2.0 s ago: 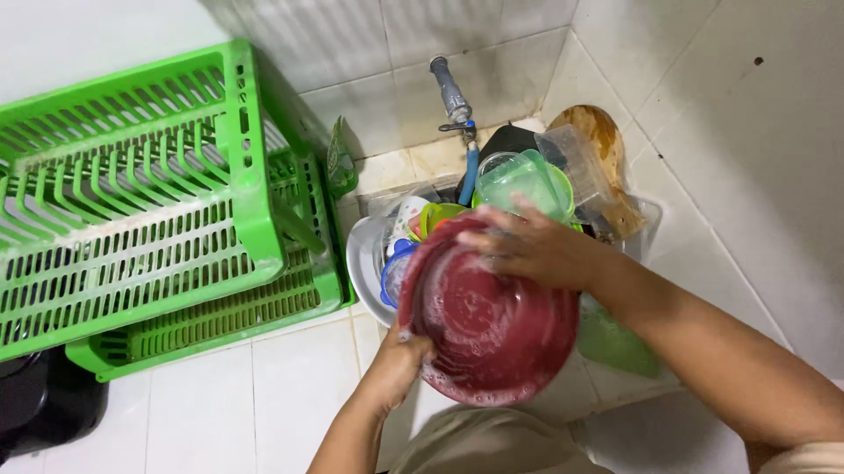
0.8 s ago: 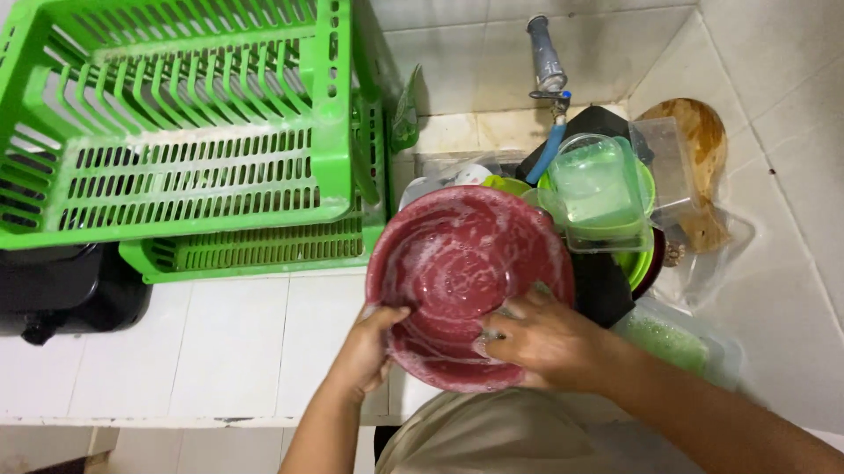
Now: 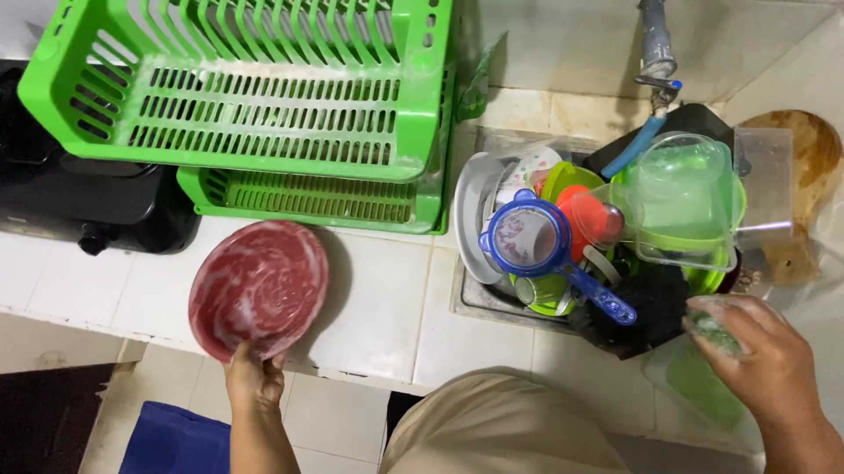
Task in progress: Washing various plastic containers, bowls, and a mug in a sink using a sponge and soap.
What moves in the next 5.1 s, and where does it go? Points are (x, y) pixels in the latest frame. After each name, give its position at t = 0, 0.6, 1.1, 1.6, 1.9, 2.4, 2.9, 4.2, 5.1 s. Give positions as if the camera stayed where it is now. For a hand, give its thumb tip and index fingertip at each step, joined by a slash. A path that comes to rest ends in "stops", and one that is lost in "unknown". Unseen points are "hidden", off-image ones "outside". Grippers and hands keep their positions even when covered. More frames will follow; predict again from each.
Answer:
green sponge: (713, 329) (772, 362) (756, 378) (709, 358) (705, 344) (692, 238) hidden (565, 274) (666, 254)
clear plastic cup: (679, 155) (679, 155) (679, 155) (679, 155) (679, 155) (679, 155) (663, 163) (590, 249) (602, 263)
left hand: (254, 337)/(245, 323) (306, 322)/(325, 334) (485, 250)/(491, 261) (548, 303)/(533, 271) (548, 293)/(536, 277) (545, 302)/(521, 271) (481, 272)/(460, 262) (580, 246)/(579, 218) (587, 231)/(604, 230)
right hand: (695, 335)/(697, 301) (743, 366)/(763, 332) (738, 376)/(768, 364) (686, 358)/(734, 327) (690, 343)/(710, 316) (676, 239)/(685, 224) (616, 175)/(651, 164) (576, 248)/(557, 242) (630, 238)/(632, 229)

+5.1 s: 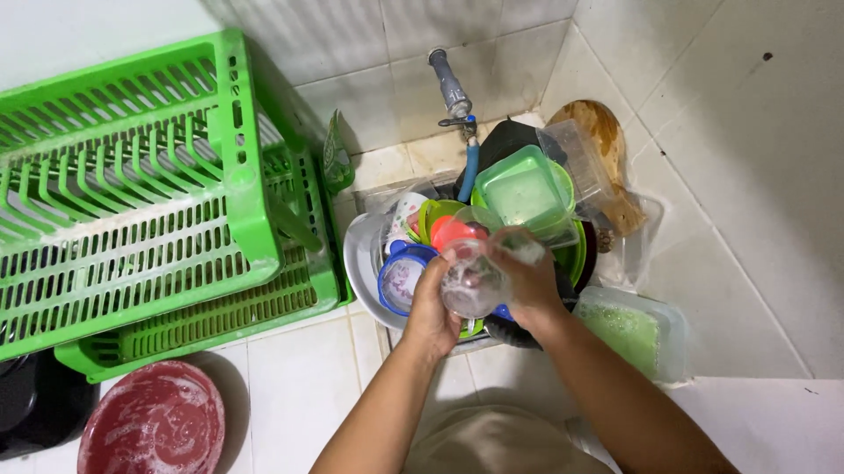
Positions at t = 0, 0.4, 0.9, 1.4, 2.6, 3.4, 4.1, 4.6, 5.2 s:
green sponge: (520, 250) (451, 293) (469, 282) (480, 275) (467, 295) (494, 325) (553, 300) stops
clear plastic cup: (472, 279) (444, 288) (460, 284) (468, 273) (461, 292) (371, 319) (184, 425) stops
left hand: (452, 256)/(471, 247) (429, 255)/(448, 257) (443, 268)/(460, 254) (434, 270)/(455, 263) (471, 278)/(462, 268) (328, 311)/(344, 294) (167, 455)/(150, 454) (416, 308)/(408, 289) (503, 277)/(490, 203)
right hand: (486, 249)/(490, 239) (431, 301)/(428, 280) (457, 295)/(455, 278) (453, 284)/(465, 267) (465, 302)/(451, 288) (474, 327)/(468, 322) (549, 271)/(540, 271) (555, 284)/(549, 273) (542, 312)/(541, 278)

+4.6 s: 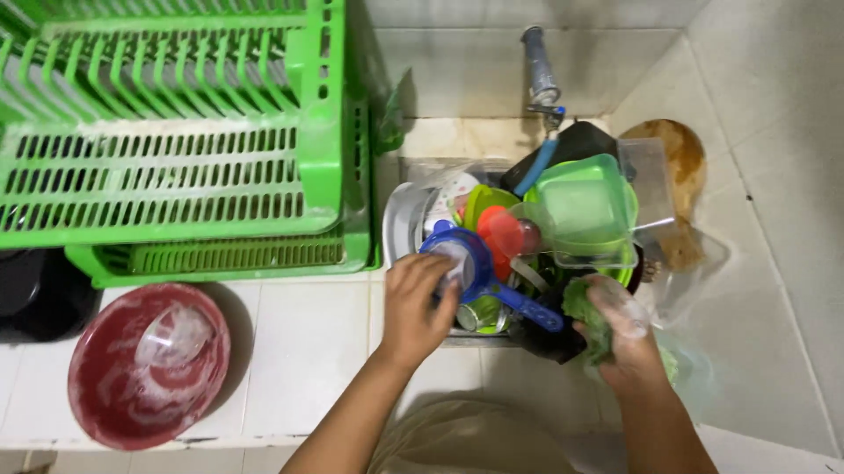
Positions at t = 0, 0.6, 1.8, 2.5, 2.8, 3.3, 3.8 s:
green sponge: (587, 316) (593, 315) (559, 240) (539, 265) (523, 278) (535, 281) (584, 254)
clear plastic cup: (520, 230) (528, 229) (548, 225) (538, 247) (522, 273) (535, 276) (524, 267)
left hand: (456, 285)/(452, 264) (540, 274)/(546, 195) (551, 202)/(548, 195) (521, 224)/(520, 214) (519, 232)/(523, 226) (529, 253)/(528, 243) (510, 231)/(532, 236)
right hand: (596, 294)/(589, 281) (580, 319)/(584, 285) (538, 232)/(546, 212) (534, 284)/(541, 223) (522, 290)/(514, 273) (553, 258)/(534, 246) (545, 270)/(544, 254)

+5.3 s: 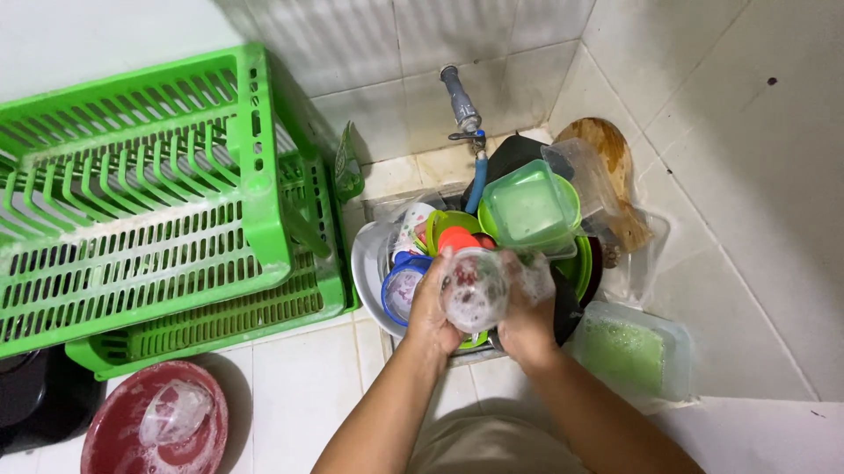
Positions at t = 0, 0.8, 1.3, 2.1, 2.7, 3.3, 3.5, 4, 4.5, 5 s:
green sponge: (530, 273) (475, 317) (507, 268) (456, 323) (552, 284) (563, 303) (542, 309) (479, 311) (477, 301) (471, 268)
clear plastic cup: (475, 288) (472, 304) (467, 313) (453, 300) (207, 408) (155, 450) (171, 467) stops
blue plastic strainer: (406, 291) (406, 291) (406, 291) (406, 291) (406, 291) (406, 291) (406, 291) (421, 298) (428, 292) (453, 296)
left hand: (444, 249)/(468, 252) (454, 293)/(459, 273) (445, 280)/(441, 295) (416, 288)/(432, 293) (179, 432)/(185, 408) (160, 453)/(133, 459) (241, 386)/(216, 384) (408, 317)/(420, 321) (406, 293)/(414, 286) (429, 267)/(452, 265)
right hand: (508, 262)/(512, 250) (463, 343)/(460, 308) (474, 270)/(490, 253) (473, 339)/(468, 319) (560, 301)/(554, 297) (553, 306)/(549, 297) (537, 316)/(529, 298) (472, 326)/(465, 307) (467, 313)/(459, 284) (450, 274)/(456, 259)

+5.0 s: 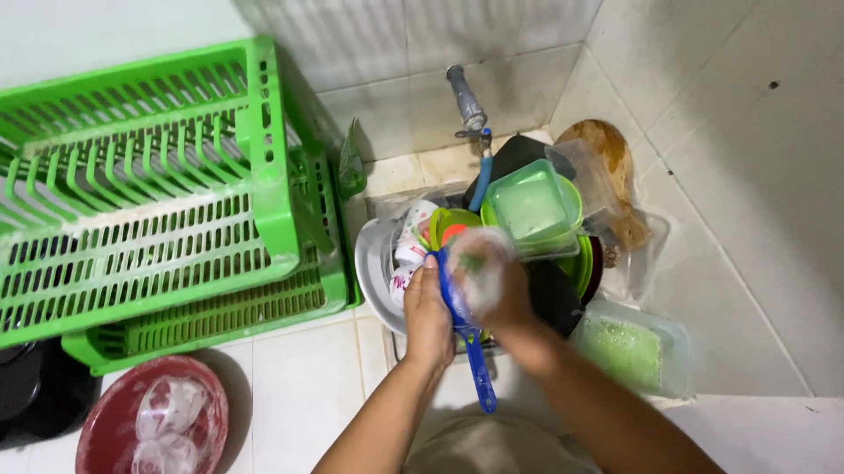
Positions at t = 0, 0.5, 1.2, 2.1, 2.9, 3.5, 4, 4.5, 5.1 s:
green sponge: (473, 262) (448, 289) (488, 314) (443, 272) (471, 306) (547, 307) (561, 295) (473, 286) (470, 263)
blue plastic strainer: (455, 290) (451, 263) (450, 265) (441, 258) (418, 249) (443, 226) (440, 257) (471, 286) (479, 307)
left hand: (431, 262)/(453, 260) (418, 251)/(437, 249) (397, 244)/(433, 232) (399, 239)/(439, 227) (369, 234)/(392, 226) (396, 256)/(369, 243) (406, 256)/(408, 243) (441, 270)/(442, 253) (444, 273)/(457, 264)
right hand: (452, 268)/(458, 253) (448, 299)/(455, 288) (476, 329)/(486, 318) (455, 313)/(449, 283) (492, 343)/(477, 309) (535, 307)/(534, 296) (556, 285)/(555, 285) (484, 308)/(468, 301) (487, 293)/(475, 278)

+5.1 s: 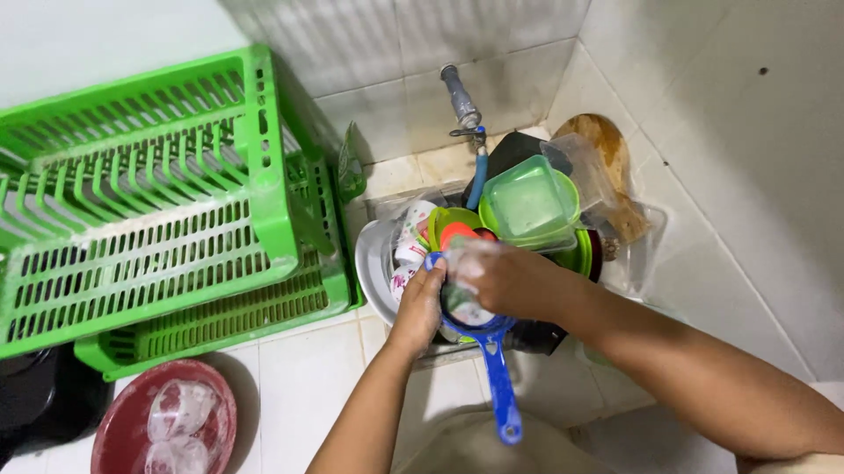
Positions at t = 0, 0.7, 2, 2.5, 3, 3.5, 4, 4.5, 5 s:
green sponge: (462, 257) (453, 259) (452, 305) (456, 325) (530, 313) (523, 312) (522, 314) (533, 312) (550, 321)
blue plastic strainer: (472, 300) (476, 260) (427, 255) (413, 268) (194, 416) outside (88, 471) (118, 441) (118, 441)
left hand: (437, 267)/(451, 258) (427, 259)/(441, 247) (379, 250)/(400, 244) (364, 263)/(390, 257) (138, 459)/(171, 427) outside (81, 442)/(33, 467) (230, 347)/(206, 342) (432, 306)/(445, 258)
right hand: (479, 286)/(467, 272) (451, 264)/(459, 245) (467, 325)/(452, 288) (482, 349)/(457, 315) (530, 340)/(523, 306) (522, 338)/(516, 306) (522, 340)/(516, 307) (523, 337)/(527, 308) (542, 343)/(547, 318)

